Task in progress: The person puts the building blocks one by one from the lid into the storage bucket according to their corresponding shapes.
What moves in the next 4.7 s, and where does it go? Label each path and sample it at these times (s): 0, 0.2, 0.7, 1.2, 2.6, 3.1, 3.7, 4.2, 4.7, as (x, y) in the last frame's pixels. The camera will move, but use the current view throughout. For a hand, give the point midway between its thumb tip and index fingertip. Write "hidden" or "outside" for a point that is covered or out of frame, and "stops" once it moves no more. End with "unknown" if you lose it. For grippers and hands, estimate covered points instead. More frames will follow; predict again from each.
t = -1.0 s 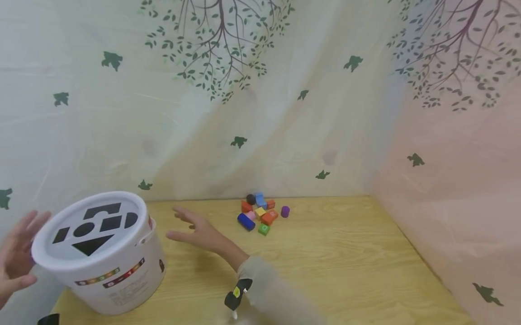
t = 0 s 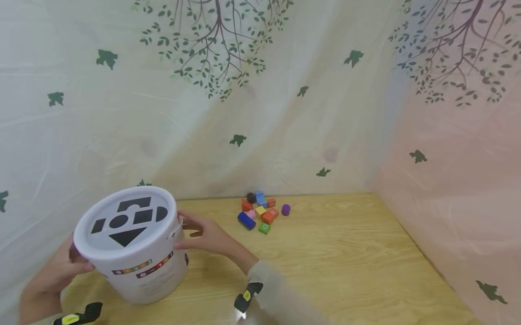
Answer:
white shape-sorter bucket with lid: (134, 245) (154, 238) (192, 226) (209, 223) (202, 223) stops
left hand: (108, 237) (126, 230) (166, 215) (183, 210) (181, 192) stops
right hand: (176, 226) (192, 220) (225, 212) (242, 212) (238, 213) (270, 194) (287, 201) (288, 206) (285, 207)

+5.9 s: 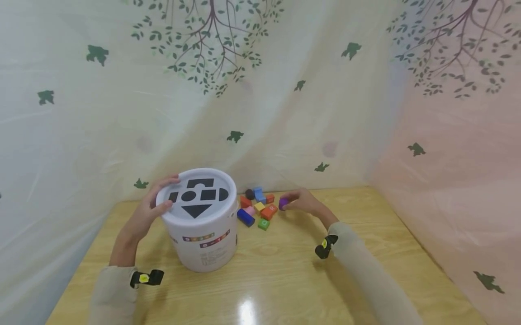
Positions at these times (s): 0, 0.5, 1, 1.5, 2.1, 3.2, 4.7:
short purple cylinder block: (283, 203) (269, 191) (239, 176) (212, 175) (191, 185) (187, 191) hidden
right hand: (282, 203) (267, 190) (239, 176) (211, 175) (189, 185) (185, 191) (237, 168)

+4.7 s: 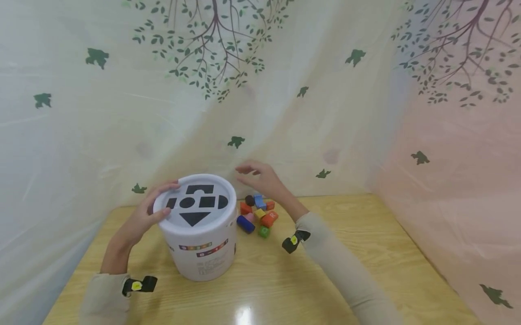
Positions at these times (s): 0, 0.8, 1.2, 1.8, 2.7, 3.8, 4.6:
small red-orange rectangular block: (269, 205) (269, 205) (270, 204) (270, 204) (273, 196) (200, 172) (172, 191)
right hand: (238, 174) (273, 200) (273, 202) (272, 203) (275, 194) (205, 166) (173, 185)

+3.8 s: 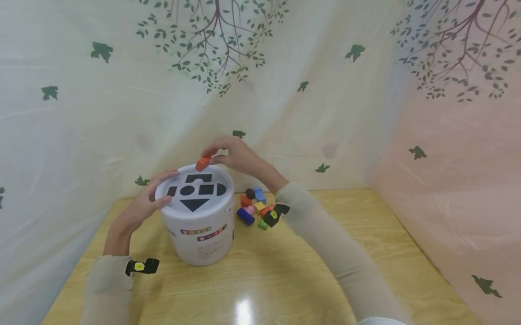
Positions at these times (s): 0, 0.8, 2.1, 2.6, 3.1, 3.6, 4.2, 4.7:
small red-orange rectangular block: (203, 163) (176, 182) hidden hidden hidden hidden hidden hidden
right hand: (207, 159) (176, 177) (172, 177) (206, 162) (249, 180) (253, 209) (251, 220) (250, 222)

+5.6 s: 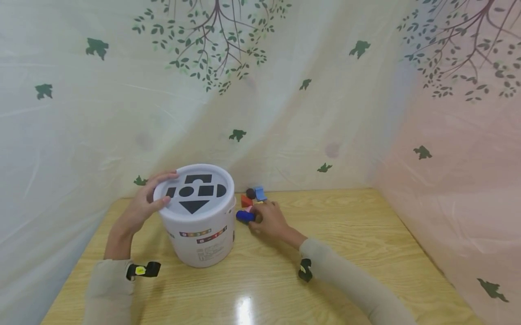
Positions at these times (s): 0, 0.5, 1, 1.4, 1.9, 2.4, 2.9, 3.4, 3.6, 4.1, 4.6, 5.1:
long dark blue cylinder block: (246, 216) (250, 214) (250, 211) (252, 201) (252, 183) (245, 167) (231, 162) (204, 169) (195, 173) (187, 179) (185, 183) (183, 187)
right hand: (250, 219) (252, 213) (251, 208) (253, 197) (254, 178) (248, 161) (234, 153) (208, 160) (198, 165) (189, 172) (187, 175) (185, 181)

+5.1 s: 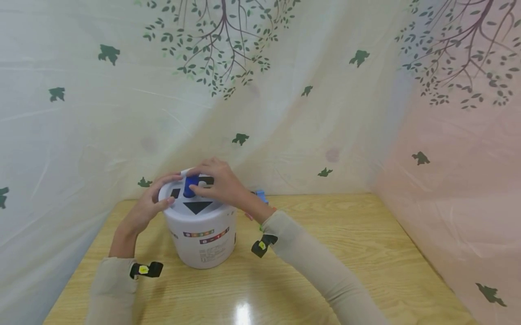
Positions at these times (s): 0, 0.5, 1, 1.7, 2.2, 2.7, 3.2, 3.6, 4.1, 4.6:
right hand: (190, 182) (189, 186) (189, 188) (190, 187) (208, 177) (252, 181) (269, 202) (269, 212) (271, 216) (270, 218)

